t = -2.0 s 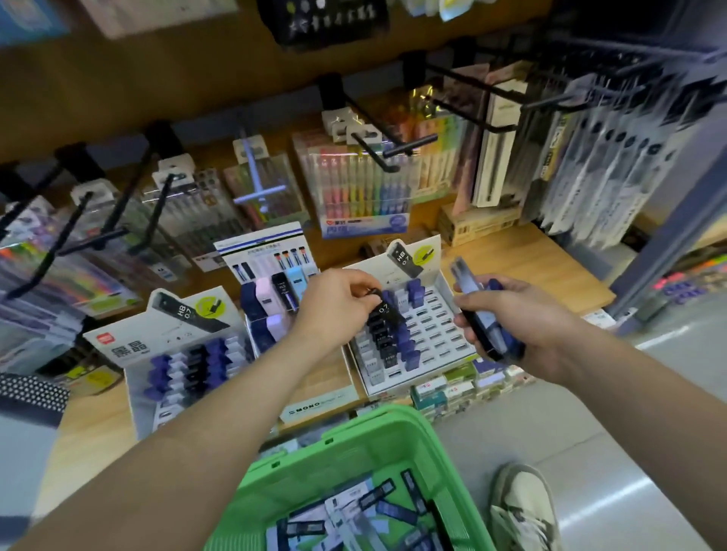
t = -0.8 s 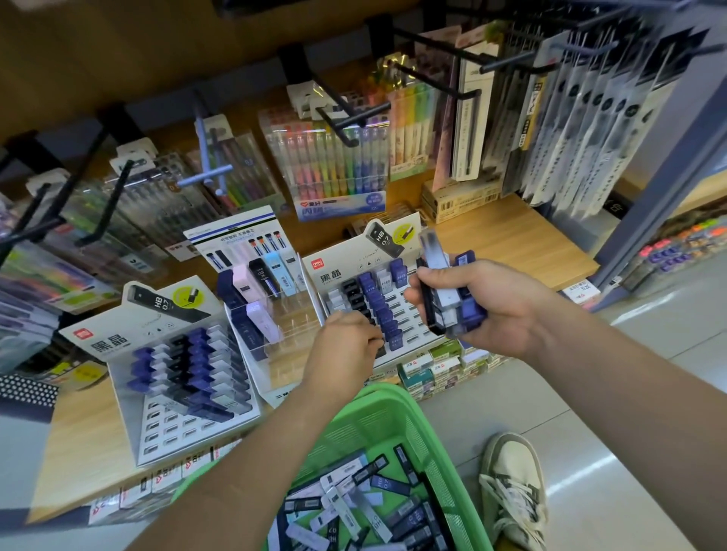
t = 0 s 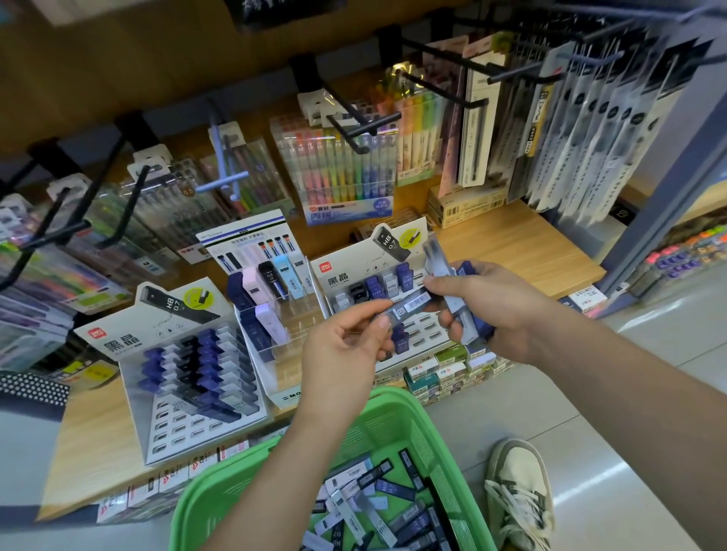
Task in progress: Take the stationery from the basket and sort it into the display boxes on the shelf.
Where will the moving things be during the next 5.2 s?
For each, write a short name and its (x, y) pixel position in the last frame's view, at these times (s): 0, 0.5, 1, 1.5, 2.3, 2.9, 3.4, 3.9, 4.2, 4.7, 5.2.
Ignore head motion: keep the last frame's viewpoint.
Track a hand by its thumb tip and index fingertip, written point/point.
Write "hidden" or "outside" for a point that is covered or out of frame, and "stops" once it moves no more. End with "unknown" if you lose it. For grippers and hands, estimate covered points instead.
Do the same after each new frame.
bunch of pencil lead cases: (468, 304) (435, 306) (394, 300) (371, 316) (360, 310) (349, 320) (315, 347) (287, 349) (252, 339) (235, 386) (238, 377)
black and blue striped lead case: (407, 306) (366, 315) (271, 296) (271, 319) (269, 275) (268, 279) stops
translucent grey HB lead case: (444, 278) (403, 277) (370, 279) (344, 294) (335, 284) (317, 300) (253, 328) (201, 365) (179, 378) (118, 415) (166, 417)
white pencil lead case: hidden hidden hidden hidden hidden hidden hidden hidden (236, 341) (213, 390) (215, 375)
left hand: (385, 318)/(392, 299) (334, 319)/(330, 300) (245, 290)/(242, 278) (262, 307)/(265, 295) (264, 258)/(272, 251) (281, 278)/(287, 267) (224, 340)/(226, 289) (159, 387)/(153, 353) (149, 426)/(143, 407) (114, 406)/(98, 362) (153, 417)/(160, 406)
right hand: (421, 284)/(427, 284) (391, 310)/(396, 284) (349, 278)/(358, 280) (324, 292)/(328, 290) (315, 278)/(320, 273) (301, 299)/(305, 284) (246, 326)/(238, 315) (219, 354)/(217, 337) (174, 340)/(204, 314) (184, 361)/(181, 359) (199, 366)/(196, 359)

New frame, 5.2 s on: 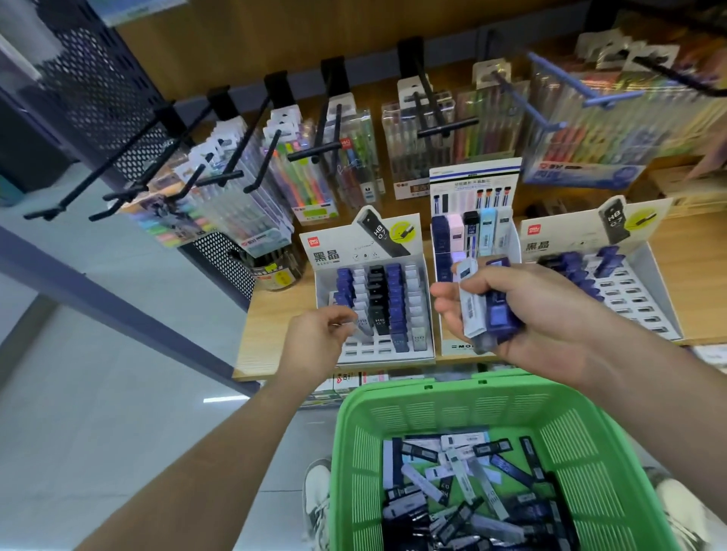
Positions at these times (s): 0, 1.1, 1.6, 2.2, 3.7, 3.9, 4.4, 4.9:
bunch of pencil lead cases: (488, 307) (507, 343) (602, 271) (681, 243) (584, 284) (571, 302) (602, 289) hidden
white pencil lead case: (471, 299) (452, 299) (461, 261) (501, 218) (507, 228) stops
blue pencil lead case: hidden hidden (588, 262) (666, 232) (523, 254) (512, 279) (521, 261) (611, 252)
blue pencil lead case: hidden hidden hidden hidden hidden hidden (605, 282) outside
left hand: (350, 325)/(355, 317) (423, 271)/(429, 270) (435, 243)/(434, 241) (493, 193)/(483, 207) (544, 253)/(523, 267) (533, 276)/(503, 235) (490, 243)/(505, 241) (611, 247)/(606, 242)
right hand: (454, 287)/(444, 281) (449, 266)/(424, 311) (557, 248)/(551, 240) (636, 212)/(631, 206) (522, 235)/(513, 242) (508, 257)/(492, 269) (571, 282)/(544, 248) outside

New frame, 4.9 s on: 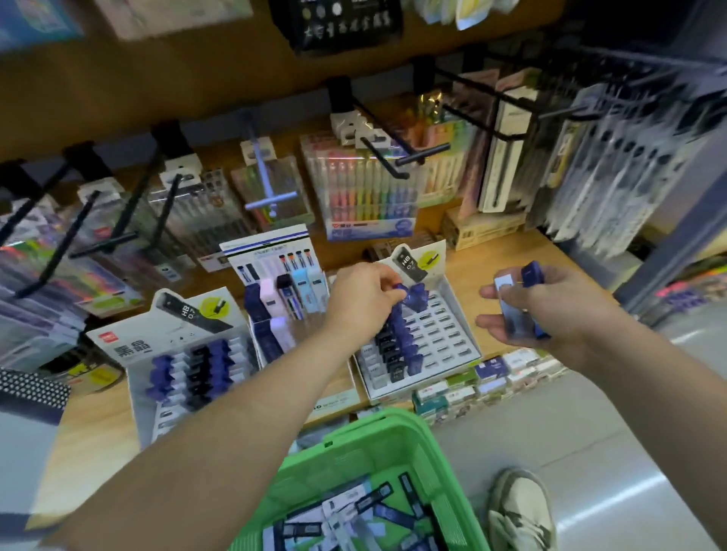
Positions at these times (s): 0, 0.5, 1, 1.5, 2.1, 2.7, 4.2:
blue pencil lead case: (407, 295) (424, 304) (430, 305) hidden hidden (429, 311) (429, 311)
blue pencil lead case: (536, 299) (535, 295) (537, 291) (498, 296) (472, 281) (459, 282) hidden
translucent grey HB lead case: (511, 307) (509, 300) (507, 286) (505, 281) (504, 275) (495, 281) (484, 296)
left hand: (403, 292)/(400, 288) (420, 295)/(420, 300) (431, 284)/(431, 293) (504, 282)/(497, 277) (452, 302)/(445, 291) (435, 271)/(435, 259) (464, 281)/(463, 268)
right hand: (493, 290)/(492, 280) (498, 284)/(496, 271) (494, 285)/(497, 269) (462, 316)/(459, 300) (456, 290)/(467, 295) (468, 289)/(465, 309) (473, 283)/(457, 289)

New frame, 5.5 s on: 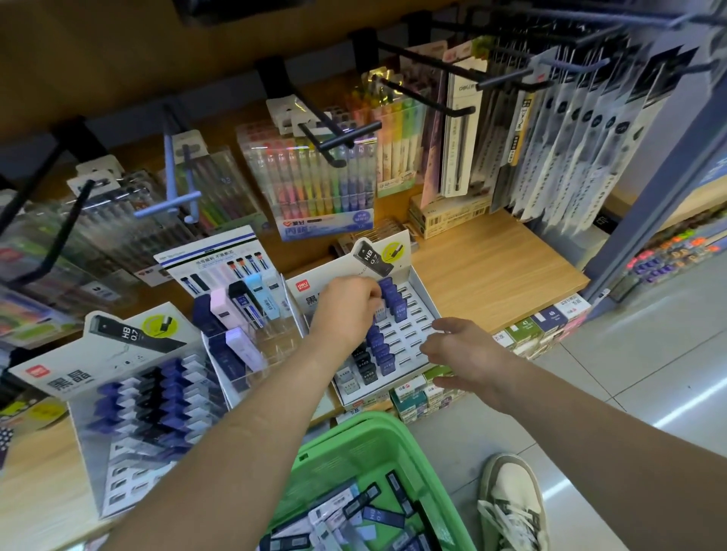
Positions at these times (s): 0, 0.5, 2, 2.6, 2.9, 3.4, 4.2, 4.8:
black HB 0.7 lead case: hidden hidden hidden hidden hidden hidden outside (159, 534)
pale pink pencil lead case: hidden hidden (350, 545) (324, 528) outside outside outside outside
navy pencil lead case: hidden hidden hidden (291, 541) outside outside outside outside
left hand: (376, 294)/(380, 295) (295, 500)/(309, 503) outside/(297, 541) (286, 538)/(299, 536) (280, 548)/outside outside outside outside/(195, 531)
right hand: (421, 347)/(426, 325) (392, 451)/(377, 454) (381, 549)/(363, 522) (334, 540)/(329, 530) outside/(306, 531) (283, 550)/outside outside outside

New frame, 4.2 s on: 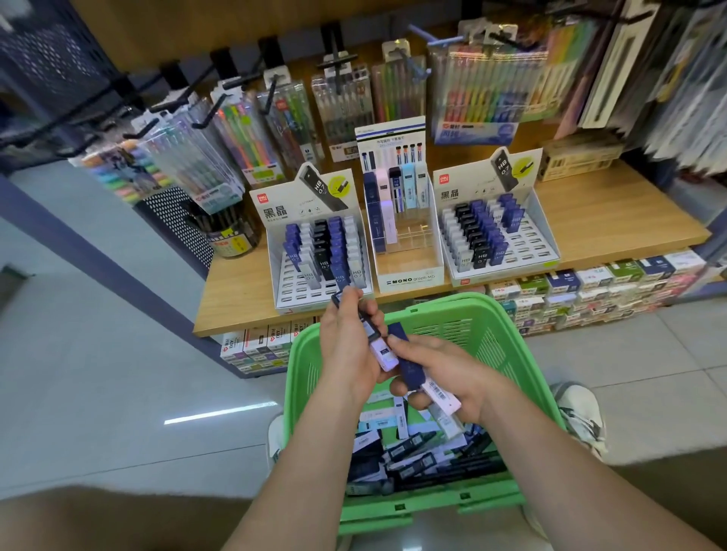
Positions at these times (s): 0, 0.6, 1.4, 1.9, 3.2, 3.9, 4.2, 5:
black HB 0.7 lead case: (352, 312) (357, 273) (346, 249) (306, 250) (517, 216) (521, 199) hidden hidden
lilac pencil lead case: (379, 347) (389, 287) (365, 239) (398, 214) (594, 169) (620, 155) (608, 156) (564, 176)
pale pink pencil lead case: (437, 393) (426, 353) (439, 299) (436, 265) (650, 221) (670, 214) (665, 218) (655, 216)
navy pencil lead case: (406, 356) (409, 307) (397, 252) (417, 225) (631, 158) (660, 148) (656, 154) (622, 160)
clear grey lead case with barcode: (446, 420) (427, 384) (462, 309) (442, 291) (666, 237) (680, 231) stops
left hand: (354, 288)/(364, 296) (360, 289)/(375, 281) (331, 238)/(335, 215) (298, 246)/(301, 236) (512, 206)/(517, 200) (522, 183)/(522, 189) (508, 195)/(519, 194) (576, 174)/(550, 148)
right hand: (381, 347)/(377, 358) (378, 301)/(381, 308) (363, 268)/(366, 264) (384, 221)/(377, 233) (598, 170)/(600, 170) (621, 159)/(629, 154) (615, 165)/(620, 156) (583, 149)/(574, 169)

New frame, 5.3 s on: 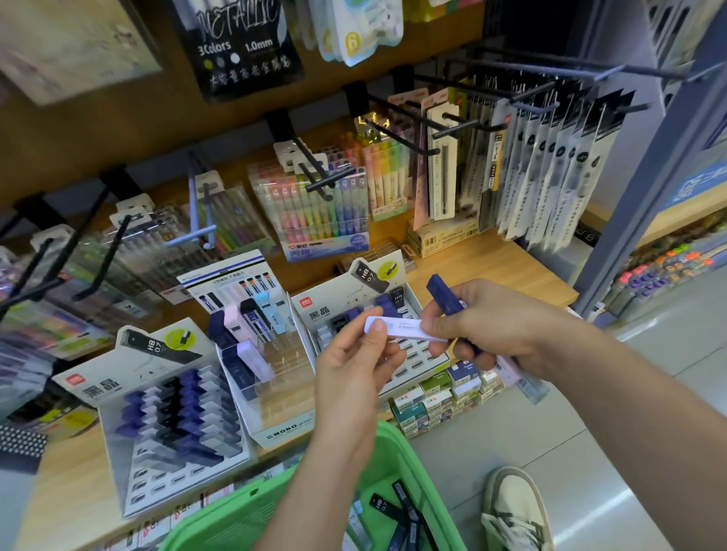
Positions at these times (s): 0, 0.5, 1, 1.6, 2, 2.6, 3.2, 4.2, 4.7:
lilac pencil lead case: (403, 328) (233, 361) (243, 361) (242, 364) (244, 365) (244, 354) (262, 355) (203, 365) (203, 365)
pale pink pencil lead case: (505, 368) (396, 376) (358, 375) (339, 359) (333, 354) (340, 352) (333, 353) (245, 360) (256, 410)
navy pencil lead case: (452, 308) (361, 336) (323, 330) (309, 328) (299, 324) (307, 314) (304, 311) (295, 330) (256, 380)
clear grey lead case with barcode: (529, 385) (416, 400) (377, 403) (358, 411) (345, 393) (351, 394) (346, 396) (335, 406) (324, 440)
left hand: (384, 326)/(386, 311) (212, 361)/(218, 345) (234, 350)/(237, 339) (236, 363)/(232, 341) (234, 366)/(239, 359) (236, 342)/(237, 330) (256, 340)/(259, 334) (265, 376)/(236, 347) (224, 403)/(238, 370)
right hand: (419, 326)/(421, 327) (340, 314)/(334, 326) (302, 305)/(296, 319) (293, 309)/(277, 321) (292, 311)/(274, 323) (298, 304)/(288, 317) (299, 315)/(287, 319) (269, 332)/(266, 330) (222, 396)/(223, 417)

